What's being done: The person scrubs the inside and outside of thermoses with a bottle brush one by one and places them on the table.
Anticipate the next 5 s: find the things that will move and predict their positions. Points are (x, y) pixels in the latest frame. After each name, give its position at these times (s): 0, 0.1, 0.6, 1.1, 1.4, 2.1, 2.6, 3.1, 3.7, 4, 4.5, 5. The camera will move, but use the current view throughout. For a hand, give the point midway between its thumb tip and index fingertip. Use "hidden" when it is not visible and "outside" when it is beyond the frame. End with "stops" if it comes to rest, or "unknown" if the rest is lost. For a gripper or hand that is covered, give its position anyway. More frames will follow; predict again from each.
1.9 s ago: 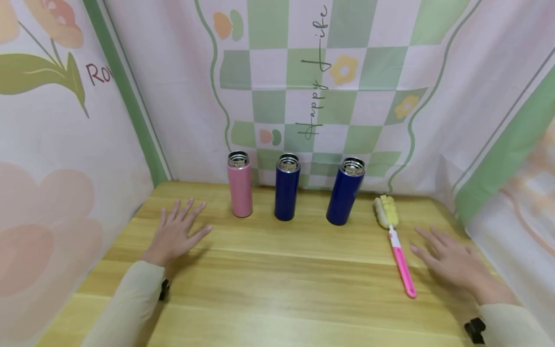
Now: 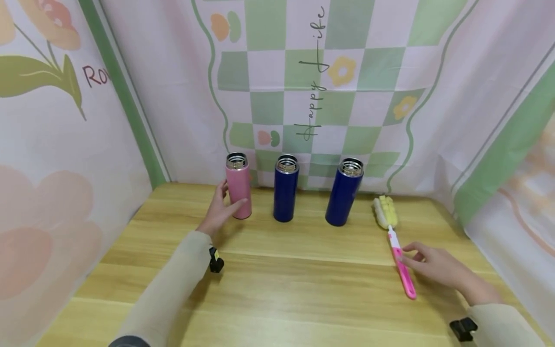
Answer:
pink thermos: (238, 187) (238, 187) (238, 187) (239, 188) (238, 188) (235, 189) (238, 192) (248, 197) (256, 208) (259, 213) (264, 217) (268, 220)
sponge bottle brush with pink handle: (395, 246) (395, 246) (395, 246) (392, 245) (392, 245) (398, 226) (396, 221) (399, 215) (417, 210) (420, 210) (416, 210) (396, 208)
left hand: (247, 187) (248, 186) (252, 183) (250, 184) (250, 184) (248, 185) (251, 189) (258, 199) (263, 210) (266, 214) (272, 218) (275, 222)
right hand: (412, 255) (412, 255) (410, 256) (408, 261) (410, 258) (422, 235) (419, 230) (422, 222) (446, 208) (451, 206) (458, 203) (446, 202)

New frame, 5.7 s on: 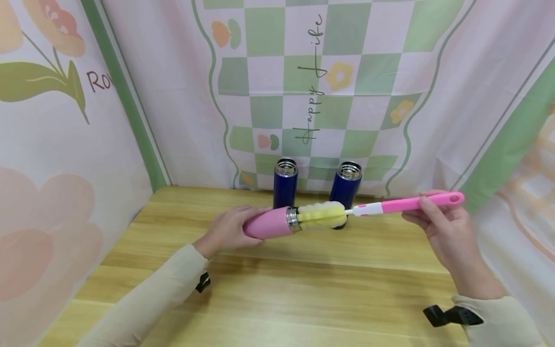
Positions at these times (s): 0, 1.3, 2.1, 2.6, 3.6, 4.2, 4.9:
pink thermos: (270, 224) (274, 227) (283, 222) (281, 223) (279, 221) stops
sponge bottle brush with pink handle: (379, 208) (352, 211) (317, 216) (325, 214) (357, 203) (364, 202) (359, 204)
left hand: (279, 224) (283, 229) (294, 225) (291, 225) (288, 223) stops
right hand: (434, 199) (394, 200) (351, 209) (362, 204) (405, 187) (416, 187) (408, 191)

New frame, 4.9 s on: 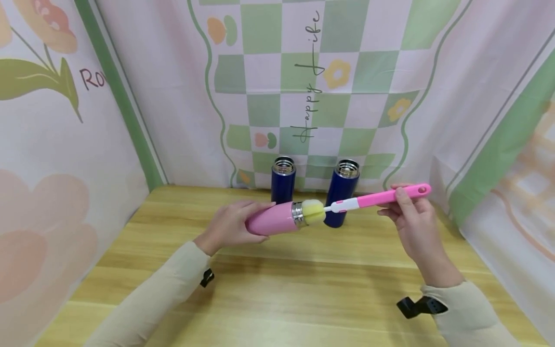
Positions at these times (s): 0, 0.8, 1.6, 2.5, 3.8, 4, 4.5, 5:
pink thermos: (273, 219) (290, 221) (285, 219) (280, 216) (261, 219) (263, 219) (270, 225) (272, 227)
sponge bottle brush with pink handle: (356, 202) (328, 213) (334, 207) (349, 203) (391, 201) (386, 203) (367, 208) (368, 200)
left hand: (283, 222) (298, 223) (294, 220) (288, 218) (270, 222) (272, 222) (279, 227) (281, 228)
right hand: (405, 189) (366, 204) (374, 198) (397, 193) (447, 187) (442, 189) (422, 193) (426, 190)

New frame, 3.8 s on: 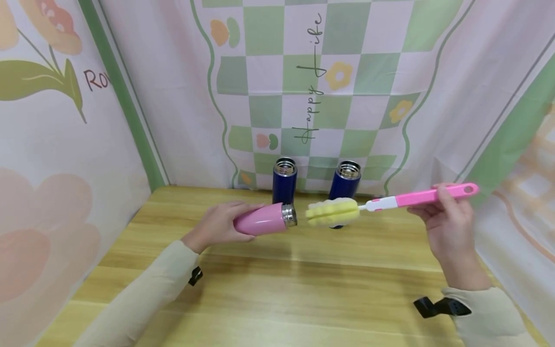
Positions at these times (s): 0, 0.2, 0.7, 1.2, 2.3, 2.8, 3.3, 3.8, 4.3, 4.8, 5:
pink thermos: (263, 220) (264, 220) (271, 226) (273, 228) (271, 219) (270, 220) (270, 222) (272, 227) stops
sponge bottle brush with pink handle: (392, 202) (388, 204) (368, 210) (370, 201) (373, 211) (371, 214) (371, 212) (371, 202) stops
left hand: (271, 223) (273, 222) (280, 228) (282, 229) (279, 223) (279, 223) (279, 226) (280, 230) stops
right hand: (448, 189) (443, 190) (423, 194) (427, 191) (421, 196) (419, 197) (423, 195) (428, 189) (425, 192) (421, 194) (421, 194)

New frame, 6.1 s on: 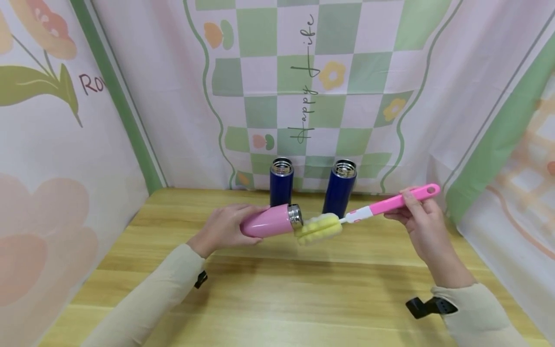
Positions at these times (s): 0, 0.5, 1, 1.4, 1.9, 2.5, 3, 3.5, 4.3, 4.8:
pink thermos: (269, 222) (268, 221) (263, 222) (261, 221) (262, 222) (260, 224) (253, 211) (247, 207) (253, 221) (254, 223)
sponge bottle brush with pink handle: (368, 211) (369, 211) (372, 205) (370, 198) (357, 196) (349, 198) (337, 211) (339, 224) (339, 203) (348, 189)
left hand: (277, 225) (277, 225) (278, 221) (277, 214) (273, 207) (269, 205) (256, 194) (248, 191) (260, 202) (265, 206)
right hand: (412, 196) (418, 195) (425, 194) (423, 192) (409, 193) (399, 196) (387, 206) (388, 210) (388, 198) (398, 191)

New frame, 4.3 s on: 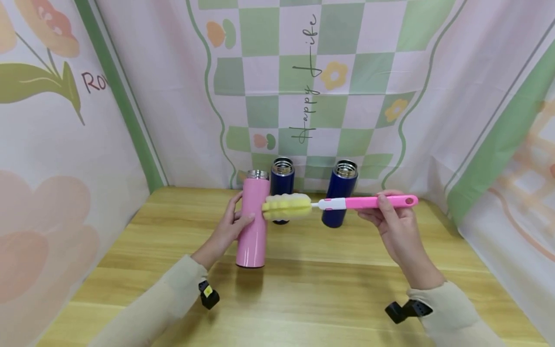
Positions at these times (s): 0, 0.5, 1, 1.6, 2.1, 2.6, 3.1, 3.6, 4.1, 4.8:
pink thermos: (253, 221) (254, 223) (254, 218) (247, 208) (243, 206) (247, 212) (253, 219) (258, 220) (257, 220) (251, 217)
sponge bottle brush with pink handle: (340, 203) (349, 190) (343, 196) (333, 216) (334, 225) (332, 220) (340, 201) (347, 195) (345, 191) (337, 206)
left hand: (260, 202) (265, 205) (263, 202) (248, 192) (244, 190) (252, 198) (260, 203) stops
right hand: (389, 199) (399, 192) (394, 196) (382, 207) (382, 212) (381, 208) (390, 198) (398, 195) (398, 194) (388, 202)

